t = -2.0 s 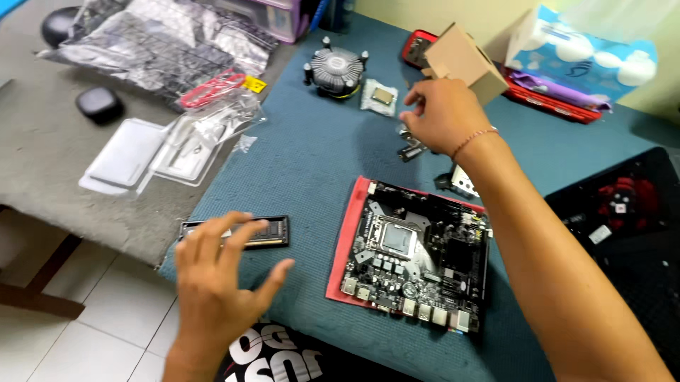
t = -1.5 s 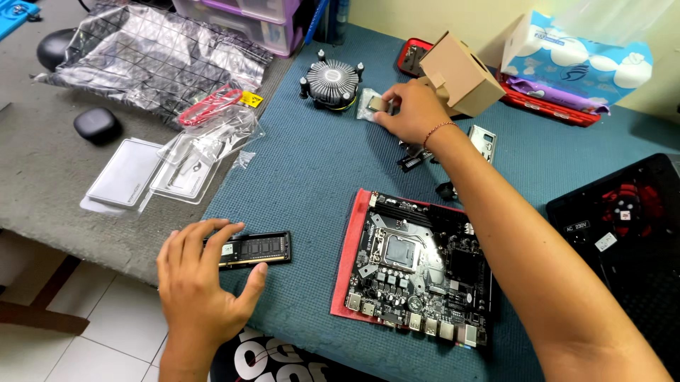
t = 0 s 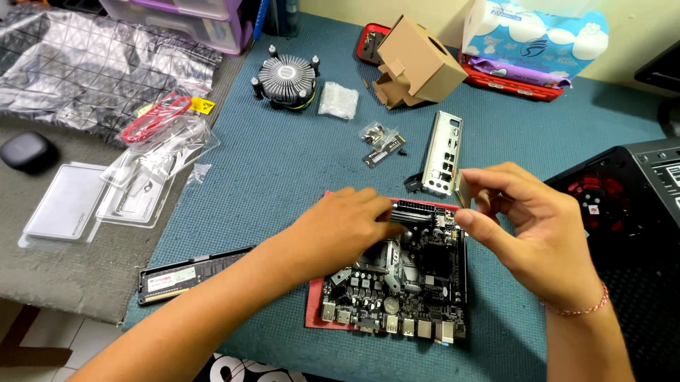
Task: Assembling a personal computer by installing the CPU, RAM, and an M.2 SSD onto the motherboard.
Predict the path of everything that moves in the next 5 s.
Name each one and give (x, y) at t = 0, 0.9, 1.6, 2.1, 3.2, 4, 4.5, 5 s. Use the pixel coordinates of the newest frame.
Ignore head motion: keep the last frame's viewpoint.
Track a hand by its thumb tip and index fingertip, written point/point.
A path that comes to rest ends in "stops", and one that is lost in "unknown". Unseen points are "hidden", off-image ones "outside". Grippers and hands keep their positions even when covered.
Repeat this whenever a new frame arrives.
square silver CPU chip: (463, 191) (429, 206) (477, 179) (464, 188) (446, 185) (434, 184) stops
metal CPU socket load plate with lever: (373, 258) (373, 258) (367, 258) (371, 259) (372, 260) (332, 244) (330, 261) (330, 261)
left hand: (377, 250)/(403, 230) (393, 231)/(384, 222) (394, 227)/(384, 221) (381, 222)/(386, 224) (361, 233)/(358, 225) (329, 222)/(337, 178) (364, 228)/(375, 212) (371, 266)/(379, 258)
right hand: (459, 217)/(460, 180) (427, 227)/(427, 195) (476, 197)/(474, 171) (464, 206)/(461, 179) (443, 203)/(446, 180) (430, 198)/(436, 182) stops

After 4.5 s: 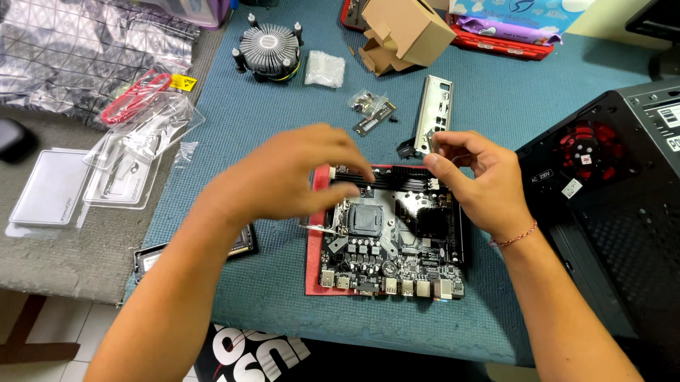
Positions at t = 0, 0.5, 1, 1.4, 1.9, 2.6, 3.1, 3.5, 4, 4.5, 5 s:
square silver CPU chip: (432, 143) (429, 145) (418, 151) (413, 153) (412, 155) (412, 153) (413, 152) (416, 154) (406, 176) (396, 193) (388, 202)
gray plastic CPU socket cover: (364, 220) (363, 224) (363, 224) (363, 223) (359, 221) (351, 217) (342, 226) (341, 226) (302, 158) (285, 153) (263, 146)
left hand: (357, 191)/(367, 175) (368, 233)/(375, 224) (365, 235)/(371, 227) (369, 236)/(380, 220) (388, 236)/(384, 220) (370, 195)/(379, 179) (326, 251)/(354, 190) (329, 259)/(365, 205) (296, 178)/(320, 139) (312, 158)/(327, 121) (380, 226)/(385, 183)
right hand: (426, 158)/(433, 141) (425, 161)/(431, 145) (416, 166)/(424, 149) (409, 166)/(418, 150) (407, 167)/(416, 154) (408, 166)/(416, 152) (409, 164)/(417, 150) (403, 172)/(420, 146) (398, 192)/(414, 157) (388, 208)/(404, 173) (383, 216)/(417, 165)

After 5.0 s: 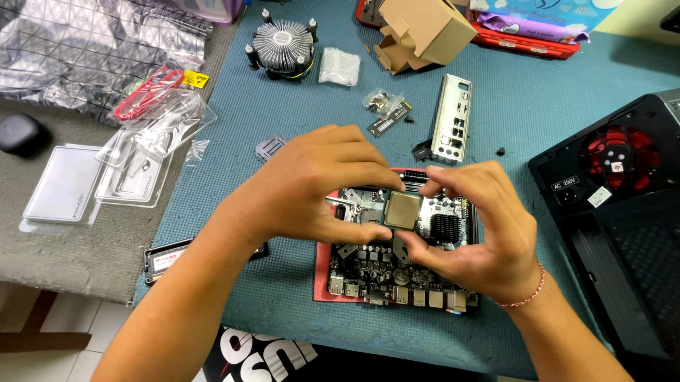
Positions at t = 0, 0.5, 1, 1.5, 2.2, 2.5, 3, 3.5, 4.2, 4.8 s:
square silver CPU chip: (402, 210) (402, 212) (403, 214) (401, 210) (418, 202) (414, 200) (414, 196) (417, 191) (399, 183) (396, 206)
left hand: (393, 235)/(399, 191) (392, 236)/(399, 193) (392, 236)/(399, 194) (393, 232)/(398, 191) (397, 227)/(406, 174) (402, 238)/(417, 176) (395, 210)/(419, 172) (429, 211)/(431, 162) (401, 201)/(426, 148) (390, 229)/(433, 160)
right hand: (396, 224)/(434, 173) (397, 231)/(439, 177) (397, 232)/(437, 180) (395, 235)/(432, 183) (423, 225)/(455, 154) (417, 223)/(445, 158) (400, 219)/(444, 167) (410, 206)/(441, 180) (407, 207)/(423, 162) (398, 229)/(409, 190)

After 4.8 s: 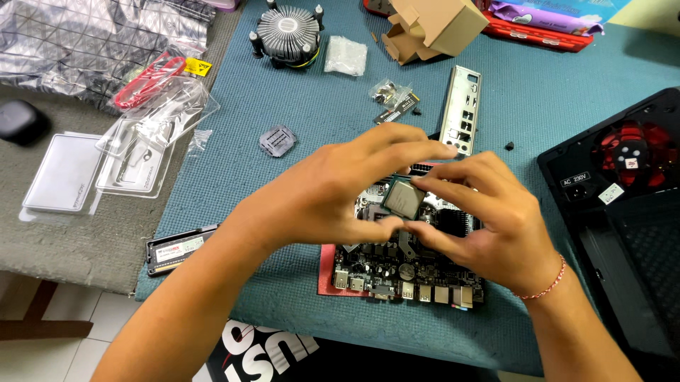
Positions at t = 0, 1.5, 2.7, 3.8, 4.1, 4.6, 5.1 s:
square silver CPU chip: (404, 198) (414, 212) (384, 219) stops
left hand: (396, 222)/(444, 150) (396, 233)/(425, 170) (382, 235)/(380, 210) (380, 233)/(366, 211) (384, 229)/(369, 214) (388, 227)/(372, 212) (371, 219)/(370, 199)
right hand: (404, 222)/(417, 182) (414, 246)/(439, 196) (443, 210)/(446, 162) (442, 205)/(445, 162) (439, 206)/(444, 165) (435, 204)/(441, 165) (394, 229)/(388, 213)

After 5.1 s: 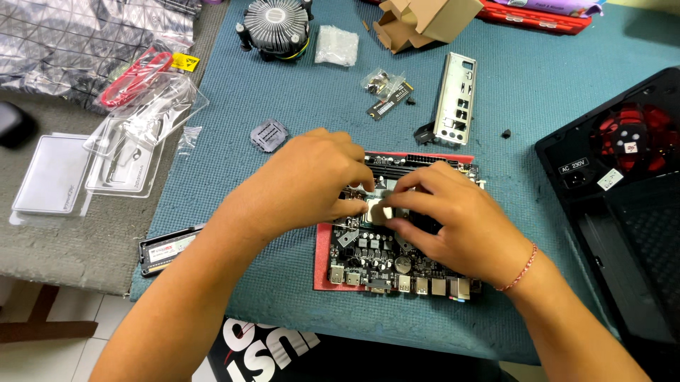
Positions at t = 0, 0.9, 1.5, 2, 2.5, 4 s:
metal CPU socket load plate with lever: hidden (327, 203) (329, 201) (339, 202) (350, 201) (376, 211)
left hand: (366, 213)/(365, 192) (305, 201)/(298, 191) (298, 207)/(307, 183) (321, 203)/(338, 187) (348, 209)/(354, 182) (327, 179)/(334, 178)
right hand: (389, 223)/(383, 206) (381, 226)/(369, 208) (399, 212)/(393, 181) (391, 222)/(384, 190) (398, 212)/(392, 184) (396, 231)/(393, 201)

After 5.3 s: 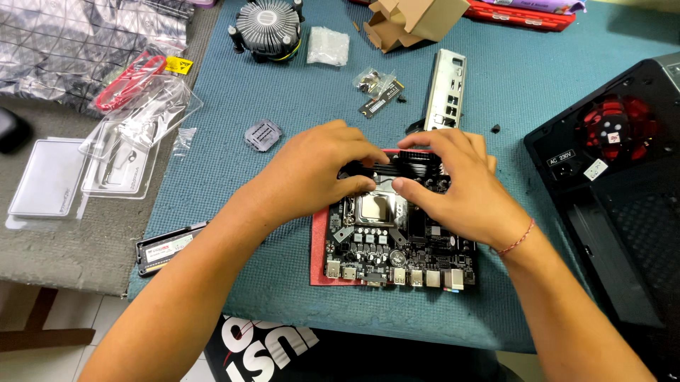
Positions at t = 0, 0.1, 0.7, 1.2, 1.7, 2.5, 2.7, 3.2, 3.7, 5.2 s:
left hand: (373, 187)/(385, 163) (374, 189)/(382, 168) (374, 185)/(380, 179) (377, 183)/(386, 191) (369, 181)/(387, 193) (368, 198)/(370, 198) (368, 205)/(367, 205) (336, 157)/(349, 146) (334, 172)/(329, 160) (187, 258)/(150, 228)
right hand: (397, 184)/(398, 151) (401, 188)/(398, 157) (401, 193)/(401, 163) (400, 194)/(398, 163) (408, 197)/(402, 166) (408, 201)/(405, 159) (407, 199)/(407, 156) (405, 201)/(409, 157) (410, 202)/(412, 155) (425, 206)/(425, 156)

